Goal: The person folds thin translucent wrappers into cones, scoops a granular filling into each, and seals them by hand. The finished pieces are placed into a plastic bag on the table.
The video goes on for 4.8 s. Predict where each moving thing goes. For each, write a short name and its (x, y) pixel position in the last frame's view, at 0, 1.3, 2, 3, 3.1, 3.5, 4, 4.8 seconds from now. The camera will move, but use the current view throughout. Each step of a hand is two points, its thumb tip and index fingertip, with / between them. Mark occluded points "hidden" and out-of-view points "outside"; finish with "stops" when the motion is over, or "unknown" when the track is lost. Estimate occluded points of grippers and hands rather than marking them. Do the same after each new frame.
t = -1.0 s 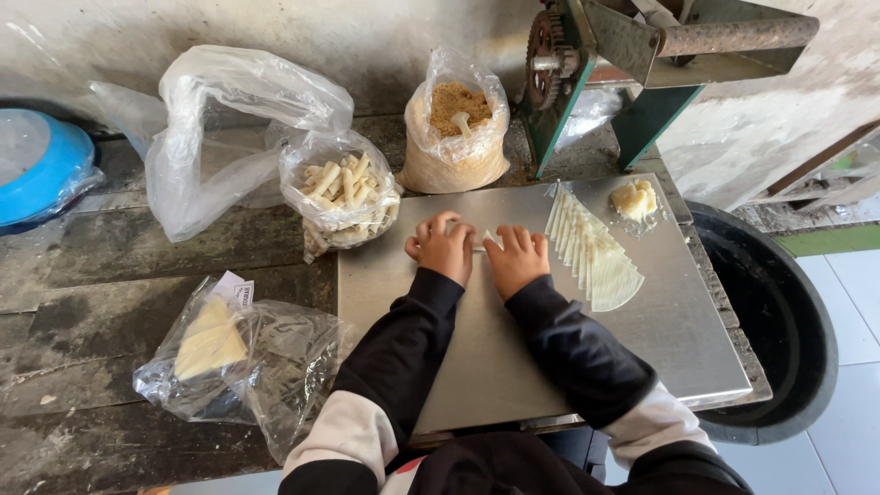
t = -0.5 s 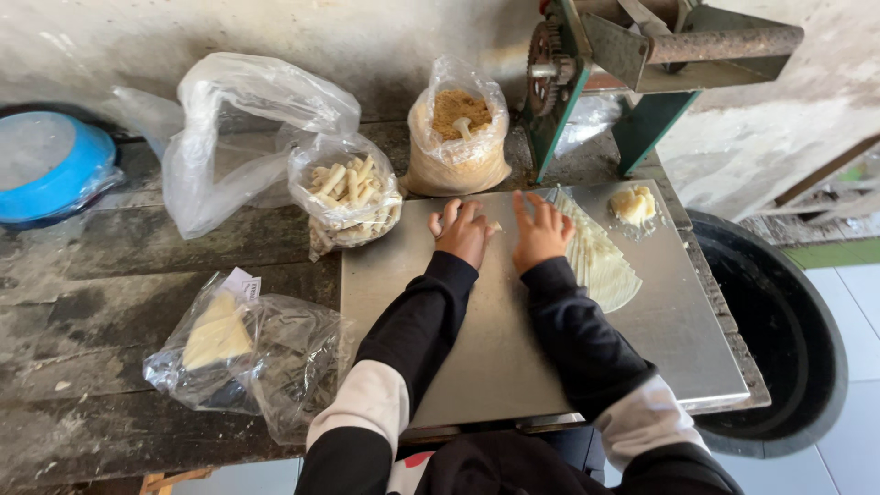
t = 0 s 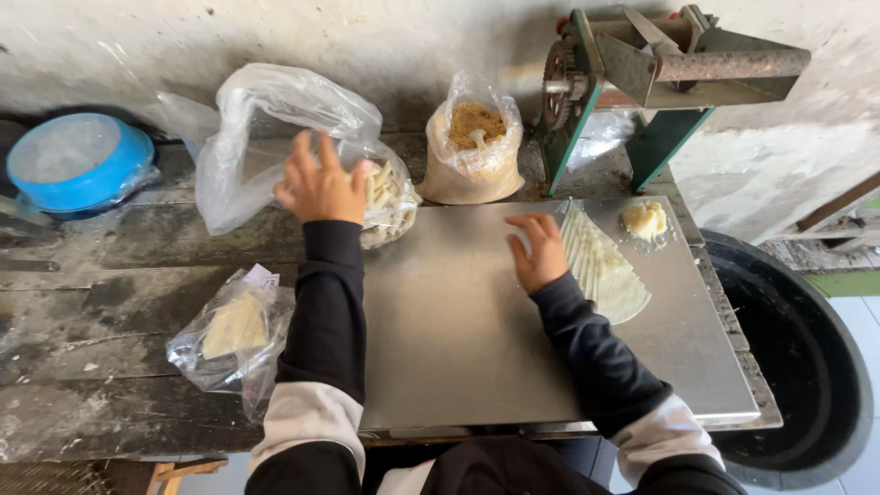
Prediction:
thin triangular wrapper: (620, 285) (620, 285) (627, 271) (510, 244) (502, 259) (506, 252) stops
small plastic spoon: (478, 139) (478, 139) (478, 139) (478, 139) (478, 139) (480, 141) (488, 132) (499, 119)
left hand: (360, 165)/(316, 143) (439, 233)/(431, 210) (611, 302)/(613, 295) (486, 250)/(483, 254) (492, 258)/(484, 254) stops
right hand: (510, 235)/(510, 214) (569, 229)/(567, 219) (624, 311)/(627, 302) (498, 267)/(502, 262) (505, 241)/(510, 231) (478, 138)/(480, 121) (492, 89)/(498, 93) (533, 98)/(522, 107)

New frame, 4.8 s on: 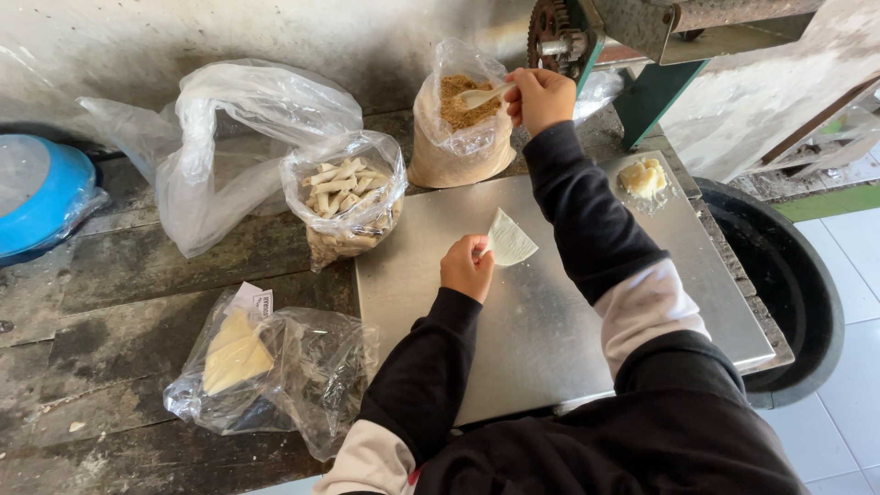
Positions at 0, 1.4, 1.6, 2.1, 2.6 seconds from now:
small plastic spoon: (483, 96) (543, 244) (547, 184) (482, 110) (482, 110)
left hand: (490, 251)/(485, 241) (488, 250)/(483, 241) (484, 247)/(481, 238) (495, 251)/(490, 248) (504, 254)/(498, 253)
right hand: (520, 71)/(508, 82) (582, 248)/(572, 246) (597, 186)/(583, 188) (522, 197)/(530, 168) (538, 250)/(543, 247)

